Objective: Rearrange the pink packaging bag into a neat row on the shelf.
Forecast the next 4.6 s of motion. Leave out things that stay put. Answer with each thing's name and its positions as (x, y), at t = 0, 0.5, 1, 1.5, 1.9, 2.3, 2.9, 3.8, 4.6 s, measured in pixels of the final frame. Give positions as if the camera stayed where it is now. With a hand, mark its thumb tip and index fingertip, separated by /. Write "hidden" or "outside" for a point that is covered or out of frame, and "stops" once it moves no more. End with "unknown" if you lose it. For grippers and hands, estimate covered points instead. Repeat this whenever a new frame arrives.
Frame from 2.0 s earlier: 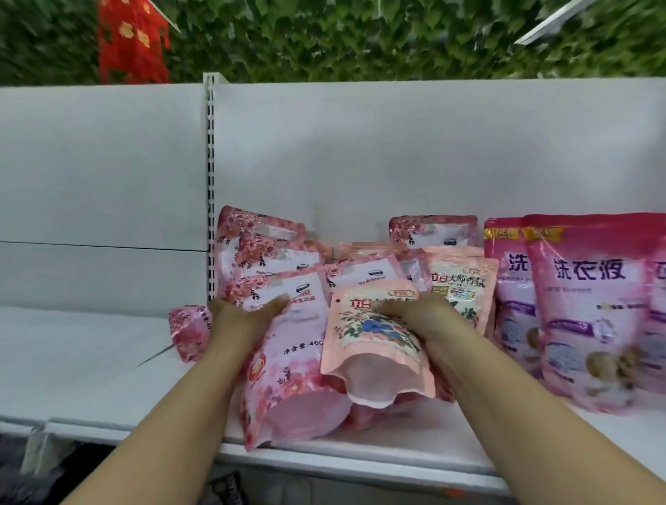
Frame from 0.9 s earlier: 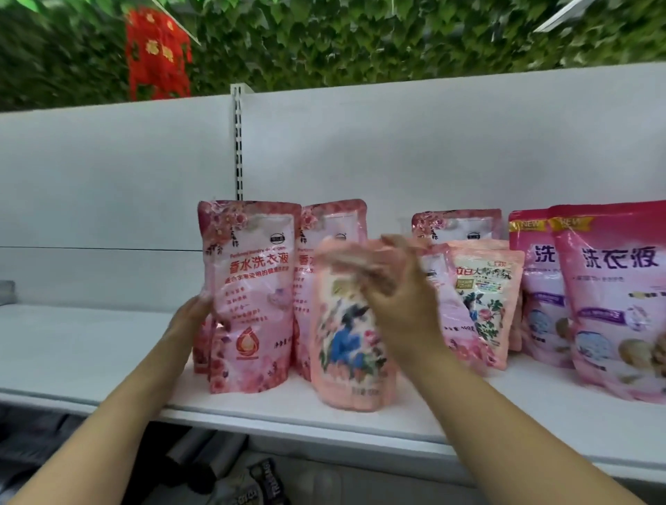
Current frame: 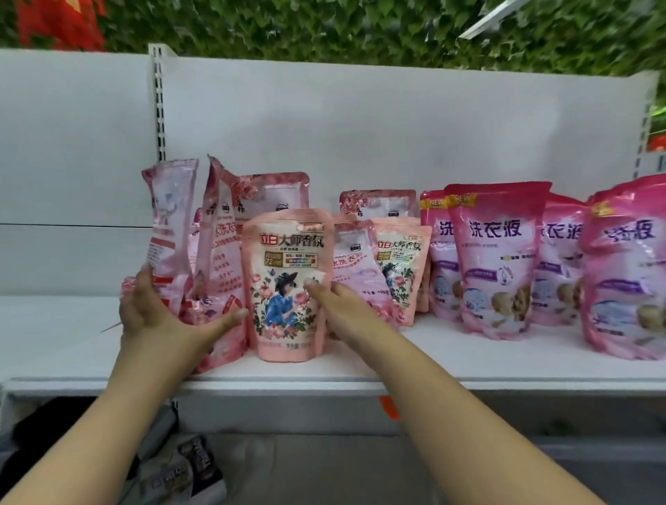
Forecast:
pink perfumed detergent pouch: (219, 266) (217, 268) (217, 268) (217, 268) (217, 268) (217, 268) (226, 285) (218, 304) (262, 293)
pink perfumed detergent pouch: (166, 239) (158, 265) (158, 265) (158, 265) (158, 265) (158, 265) (156, 272) (148, 273) (189, 274)
pink perfumed detergent pouch: hidden hidden hidden hidden hidden hidden (125, 295) (119, 271) (195, 247)
pink perfumed detergent pouch: (361, 269) (361, 269) (364, 289) (362, 299) (367, 285) stops
left hand: (244, 310)/(152, 253) (253, 343)/(149, 260) (393, 326)/(340, 247) (384, 333)/(348, 272) (382, 323)/(369, 284) (131, 259)/(107, 247) (107, 263)/(129, 277) (107, 284)/(105, 273) (194, 244)/(176, 261)
right hand: (304, 275)/(304, 282) (381, 277)/(383, 295) (398, 262)/(407, 274) (367, 263)/(358, 248) (373, 252)/(402, 229) (194, 285)/(196, 206) (93, 266)/(174, 241) (90, 282)/(180, 237) (167, 272)/(234, 276)

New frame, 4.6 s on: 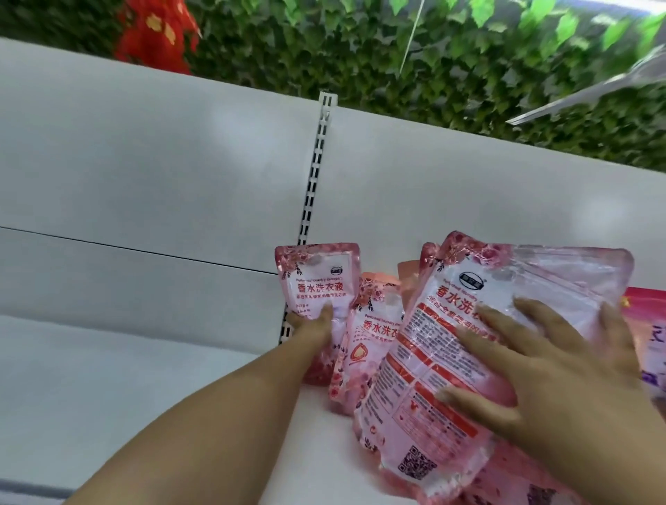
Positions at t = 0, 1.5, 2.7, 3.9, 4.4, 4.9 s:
pink perfumed detergent pouch: (557, 416) (566, 386) (558, 404) hidden hidden (584, 389)
pink perfumed detergent pouch: (437, 370) (392, 332) stops
peach illustrated detergent pouch: (540, 378) (540, 378) (590, 427) (605, 420) stops
magenta baby detergent pouch: hidden hidden hidden hidden (454, 347) (559, 249)
left hand: (329, 301)/(293, 315) outside/(489, 172) (553, 220)/(587, 286) unknown
right hand: (432, 369)/(463, 372) (598, 361)/(594, 274) outside/(607, 419) unknown

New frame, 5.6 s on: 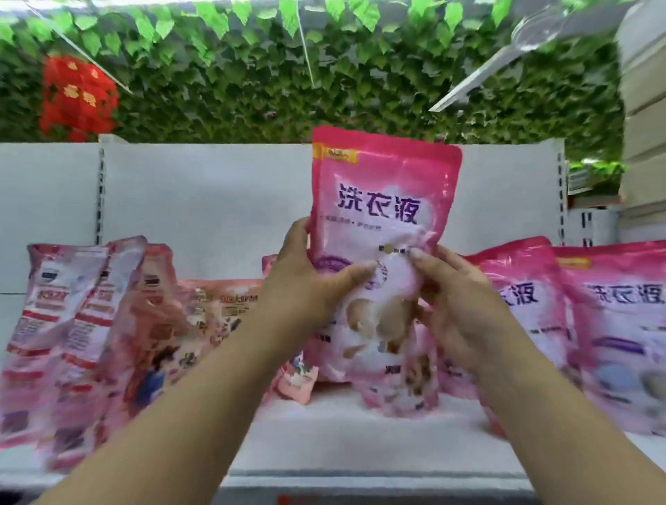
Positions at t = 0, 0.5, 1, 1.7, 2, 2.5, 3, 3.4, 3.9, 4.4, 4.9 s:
pink perfumed detergent pouch: (96, 349) (96, 349) (96, 349) (96, 349) (96, 349) (96, 349) (96, 349) (132, 334) (159, 320) (104, 335) (104, 335)
pink perfumed detergent pouch: (40, 333) (40, 333) (40, 333) (40, 333) (40, 333) (40, 333) (40, 333) (66, 321) (127, 316) (76, 320) (69, 267)
magenta baby detergent pouch: (377, 255) (396, 337) (399, 332) (413, 328) stops
peach illustrated detergent pouch: (299, 377) (299, 377) (299, 377) (299, 377) (310, 338) (298, 319) (259, 313) (204, 311) (179, 328) (174, 357) (143, 360)
left hand: (374, 257)/(334, 216) (431, 401)/(348, 325) (412, 394)/(344, 326) (165, 415)/(146, 360) (190, 434)/(171, 360) (188, 420)/(180, 378) (11, 418)/(8, 330) (111, 408)/(45, 323) (164, 376)/(124, 318) (85, 378)/(112, 320) (102, 398)/(134, 354)
right hand: (399, 250)/(396, 246) (426, 343)/(426, 326) (433, 345)/(434, 346) (278, 350)/(303, 329) (307, 329)/(305, 333) (311, 299)/(302, 315) (275, 290)/(263, 324) (222, 290)/(203, 319) (197, 297)/(211, 282) (184, 323)/(208, 290) (156, 343)/(147, 346)

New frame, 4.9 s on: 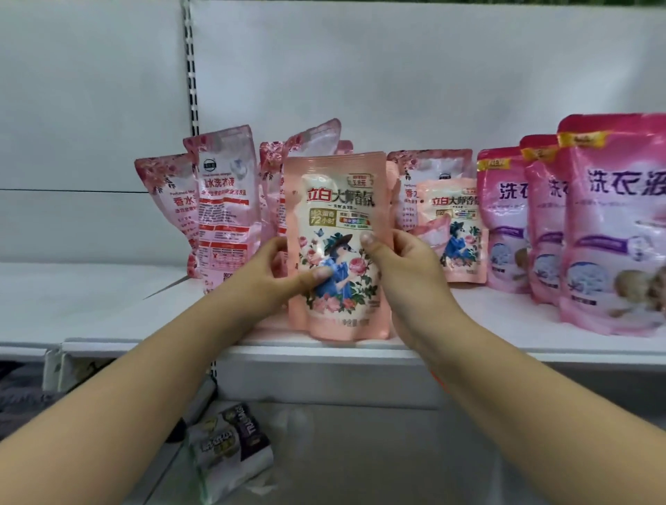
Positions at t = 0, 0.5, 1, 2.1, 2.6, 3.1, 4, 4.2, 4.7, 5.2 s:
peach illustrated detergent pouch: hidden (338, 227) (183, 229) (177, 240) (177, 240) (177, 240) hidden hidden hidden hidden
pink perfumed detergent pouch: (423, 267) (423, 267) (398, 271) (417, 378) (341, 226) (332, 223) (351, 200) (351, 200) (371, 229) (440, 231)
peach illustrated detergent pouch: (338, 248) (276, 206) (235, 242) stops
peach illustrated detergent pouch: (454, 231) (454, 231) (454, 231) (454, 231) (454, 231) (451, 231) (455, 170) (354, 211) (310, 206) (362, 286)
left hand: (346, 277)/(315, 244) (285, 243)/(253, 205) (247, 261)/(188, 232) (443, 491)/(401, 403) (364, 287)/(296, 220) (341, 289)/(280, 216) (490, 324)/(407, 227) (389, 297)/(348, 244) (273, 243)/(258, 230) (320, 279)/(314, 235)
right hand: (355, 230)/(349, 232) (296, 189)/(293, 187) (371, 269)/(382, 263) (454, 330)/(475, 297) (362, 217)/(354, 208) (429, 232)/(458, 235) (404, 166)/(401, 204) (363, 189)/(333, 223) (367, 248)/(372, 242) (432, 248)/(438, 228)

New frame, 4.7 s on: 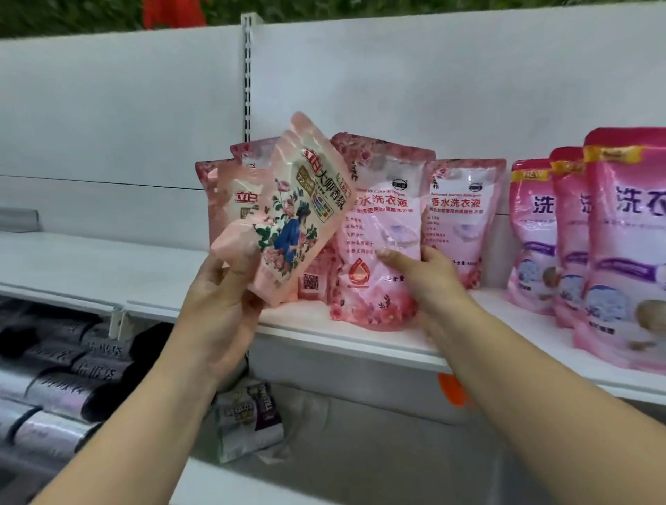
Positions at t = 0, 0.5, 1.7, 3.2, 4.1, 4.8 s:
pink perfumed detergent pouch: (381, 234) (458, 242) (452, 234) (468, 235) (450, 227) (450, 227)
peach illustrated detergent pouch: (291, 210) (354, 285) (313, 232) (313, 232) (295, 243) (299, 241)
pink perfumed detergent pouch: (359, 201) (359, 201) (359, 201) (359, 201) (358, 220) (463, 233)
left hand: (262, 239)/(266, 227) (322, 275)/(322, 235) (445, 261)/(421, 236) (419, 220)/(392, 168) (306, 241)/(241, 221) (321, 246)/(248, 221)
right hand: (375, 252)/(381, 247) (444, 258)/(457, 238) (474, 220)/(469, 218) (445, 205)/(465, 187) (380, 228)/(371, 223) (444, 247)/(463, 251)

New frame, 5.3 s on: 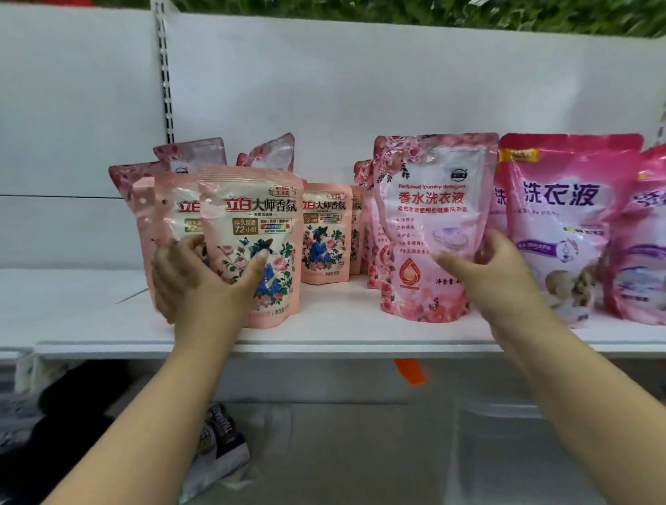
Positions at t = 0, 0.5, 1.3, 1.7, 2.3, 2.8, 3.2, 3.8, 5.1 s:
pink perfumed detergent pouch: (271, 154) (271, 154) (271, 154) (271, 154) (271, 154) (271, 154) (271, 154) (271, 154) (293, 222)
peach illustrated detergent pouch: (146, 229) (146, 229) (146, 229) (146, 229) (146, 229) (146, 229) (146, 229) (38, 216) (49, 241)
peach illustrated detergent pouch: (179, 224) (184, 225) (206, 234) (231, 236) (231, 234) (221, 234) (175, 217) (87, 237) (91, 242)
peach illustrated detergent pouch: (253, 248) (241, 250) (165, 242) (182, 249) (183, 253) (172, 251) (128, 232) (106, 241) (112, 240)
pair of peach detergent pouches: (328, 233) (328, 233) (328, 233) (322, 233) (332, 237) (333, 231) (307, 230) (202, 248) (186, 242)
left hand: (264, 251)/(192, 234) (235, 232)/(214, 221) (173, 219)/(175, 215) (189, 224)/(185, 220) (190, 229)/(185, 226) (180, 226)/(168, 224) (136, 203)/(114, 207) (147, 273)/(39, 208) (224, 288)/(210, 228)
right hand: (428, 244)/(449, 223) (254, 255)/(270, 251) (247, 215)/(252, 225) (326, 180)/(337, 219) (318, 217)/(349, 225) (336, 200)/(336, 204) (309, 200)/(309, 198) (186, 237)/(229, 227) (304, 198)/(321, 211)

